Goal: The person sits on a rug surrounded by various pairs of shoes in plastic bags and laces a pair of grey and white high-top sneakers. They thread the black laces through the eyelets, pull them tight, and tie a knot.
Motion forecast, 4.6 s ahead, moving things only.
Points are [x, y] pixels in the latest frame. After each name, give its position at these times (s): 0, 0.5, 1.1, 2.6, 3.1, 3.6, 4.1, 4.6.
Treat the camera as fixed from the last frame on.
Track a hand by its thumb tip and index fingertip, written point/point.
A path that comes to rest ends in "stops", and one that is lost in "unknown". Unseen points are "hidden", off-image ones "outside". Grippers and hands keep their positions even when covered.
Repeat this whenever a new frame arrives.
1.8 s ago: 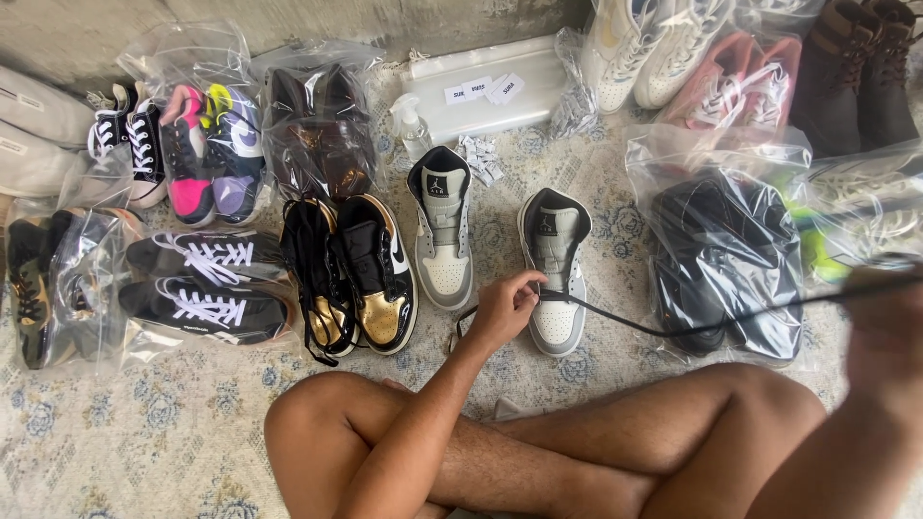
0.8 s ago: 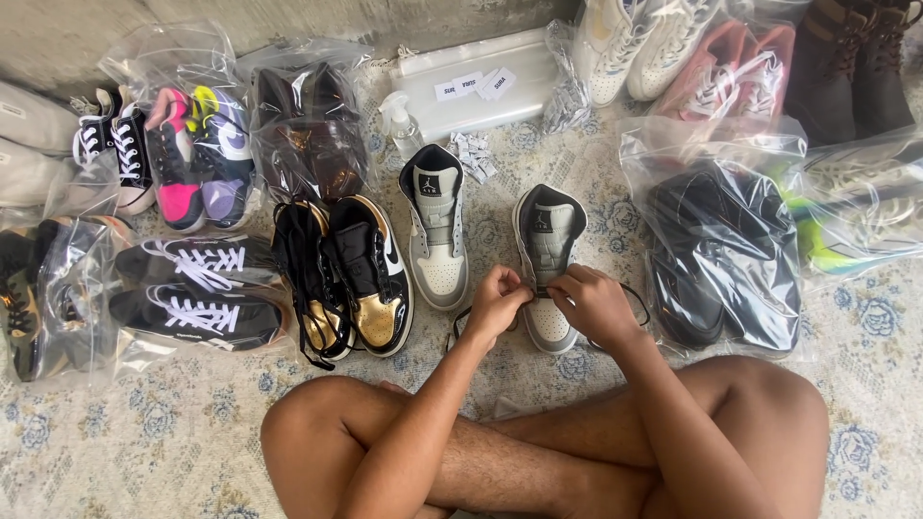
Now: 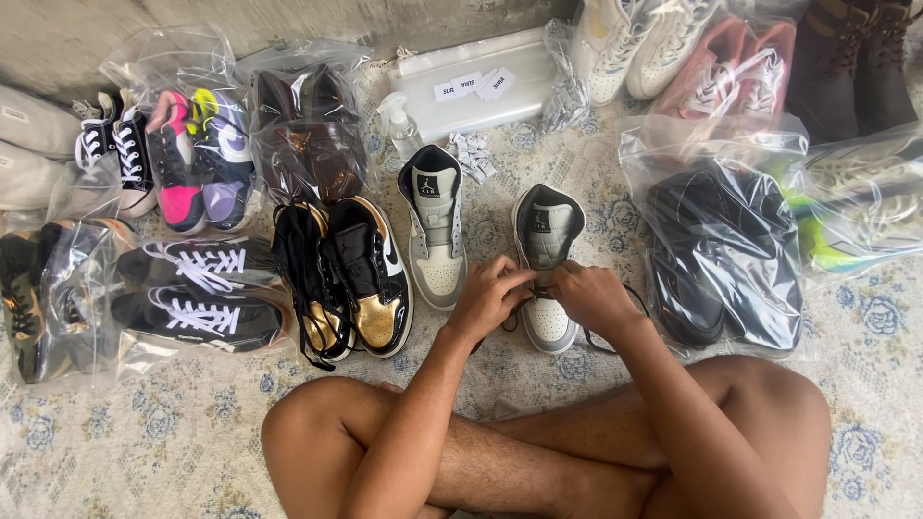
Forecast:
left hand: [527, 286]/[533, 271] [527, 290]/[533, 273] [530, 292]/[535, 273] [523, 303]/[517, 311] stops
right hand: [557, 287]/[566, 287] [568, 284]/[576, 283] [571, 289]/[576, 286] [578, 283]/[581, 290] [588, 283]/[593, 288] [593, 283]/[596, 288] [604, 279]/[609, 282] [595, 313]/[599, 317]

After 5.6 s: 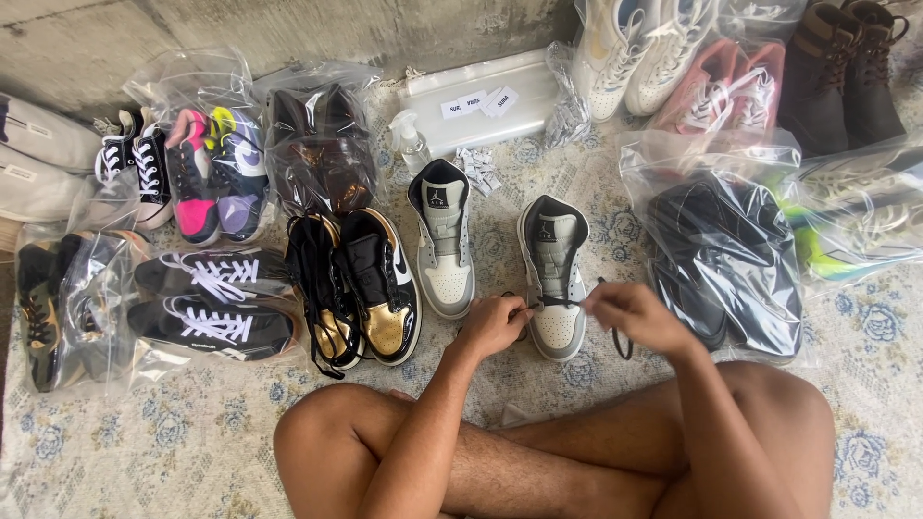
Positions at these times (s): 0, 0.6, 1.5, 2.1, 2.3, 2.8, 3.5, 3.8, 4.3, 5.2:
black shoelace: [558, 303] [561, 261] [520, 270] [502, 296] [511, 278] [509, 303] [526, 311] [554, 303] stops
left hand: [527, 314]/[522, 322] [529, 313]/[524, 323] [531, 317]/[524, 330] [534, 321]/[521, 339] [538, 322]/[532, 326] [603, 357]/[593, 369] [659, 396]/[656, 395] [546, 315]/[537, 308] [533, 307]/[525, 307] [483, 341]/[468, 339]
right hand: [592, 309]/[583, 318] [677, 104]/[665, 123] [504, 163]/[494, 166] [472, 240]/[462, 242] [416, 364]/[413, 372] [362, 410]/[374, 401] [580, 354]/[600, 359] [601, 299]/[591, 314] [608, 298]/[608, 316] [739, 266]/[752, 284]

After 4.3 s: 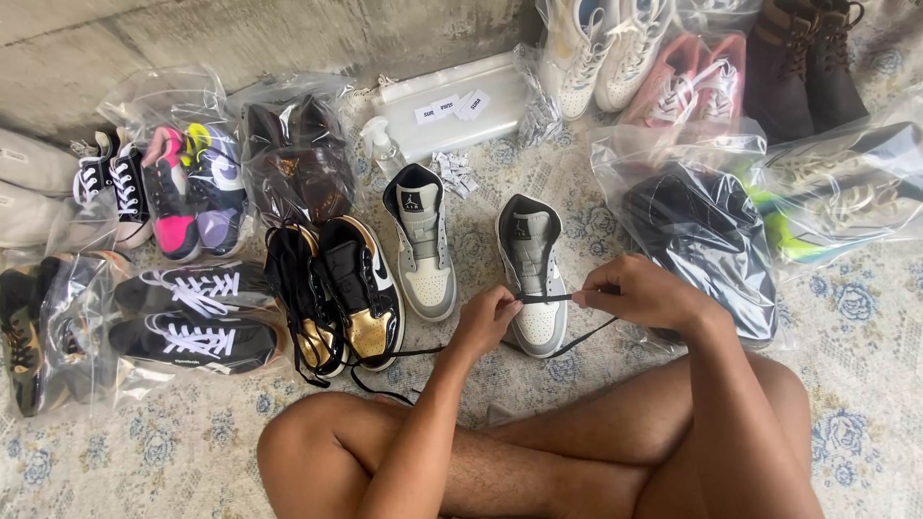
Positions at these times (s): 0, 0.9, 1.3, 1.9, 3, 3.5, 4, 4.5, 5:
black shoelace: [537, 300] [536, 297] [530, 298] [529, 304] [484, 300] [486, 306] [486, 308] [491, 313] [510, 305]
left hand: [519, 306]/[512, 307] [473, 342]/[458, 341] [412, 343]/[409, 339] [524, 337]/[523, 324] [330, 280]/[358, 335] [292, 292]/[315, 339] [327, 322]/[321, 357] [332, 333]/[328, 370] [482, 299]/[481, 288]
right hand: [587, 294]/[589, 312] [698, 256]/[711, 272] [695, 244]/[710, 258] [682, 228]/[715, 243] [562, 274]/[565, 290] [570, 295]/[568, 304] [568, 292]/[568, 294] [569, 294]/[566, 296] [551, 306]/[546, 305]

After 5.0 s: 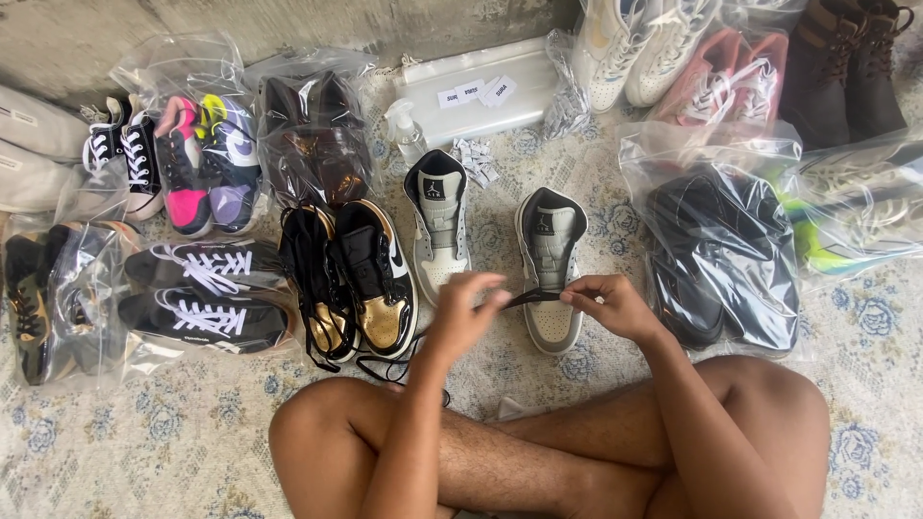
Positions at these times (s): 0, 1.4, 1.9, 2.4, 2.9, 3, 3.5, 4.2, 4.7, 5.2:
black shoelace: [528, 297] [517, 297] [520, 301] [464, 319] [458, 324] [464, 325] [488, 311] [506, 314] [506, 317] [513, 306]
left hand: [501, 290]/[501, 278] [337, 342]/[341, 344] [483, 303]/[485, 289] [547, 305]/[544, 314] [552, 300]/[550, 306] [560, 305]/[555, 313] [587, 338]/[579, 344] [499, 406]/[495, 405] [447, 380]/[445, 371] [480, 308]/[478, 313]
right hand: [570, 301]/[564, 299] [595, 284]/[591, 287] [581, 296]/[575, 296] [573, 300]/[566, 302] [566, 285]/[560, 306] [558, 291]/[555, 310] [600, 270]/[593, 274] [725, 227]/[721, 225] [766, 230]/[763, 226] [634, 286]/[627, 278]

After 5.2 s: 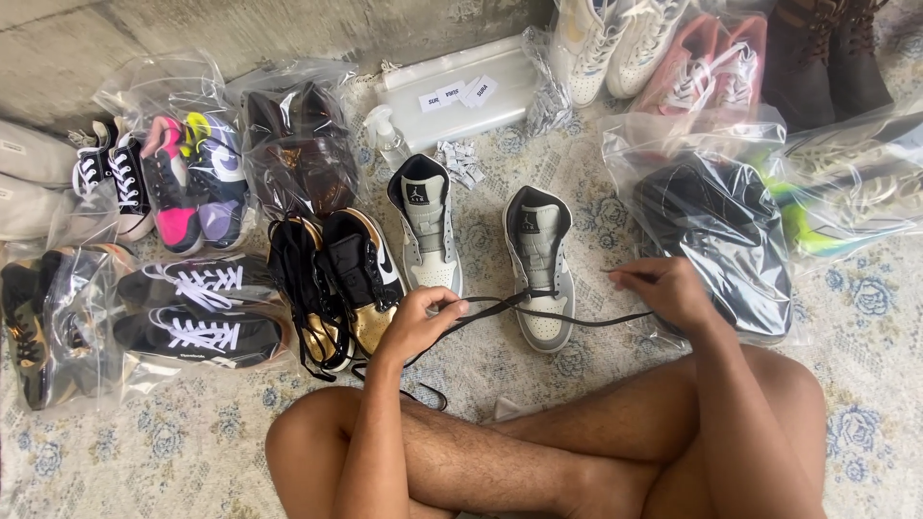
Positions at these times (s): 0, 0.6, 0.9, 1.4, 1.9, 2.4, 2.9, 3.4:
black shoelace: [502, 306] [466, 326] stops
left hand: [469, 309]/[467, 315] [544, 290]/[548, 281] [548, 290]/[554, 282] [553, 291]/[556, 283] [554, 294]/[556, 284] [550, 297]/[554, 288] [549, 290]/[553, 286] [543, 287]/[548, 291]
right hand: [623, 279]/[616, 271] [584, 293]/[578, 288] [579, 291]/[575, 288] [576, 288]/[571, 285] [570, 288]/[565, 286] [570, 291]/[568, 284] [561, 285]/[562, 279] [556, 288]/[557, 273]

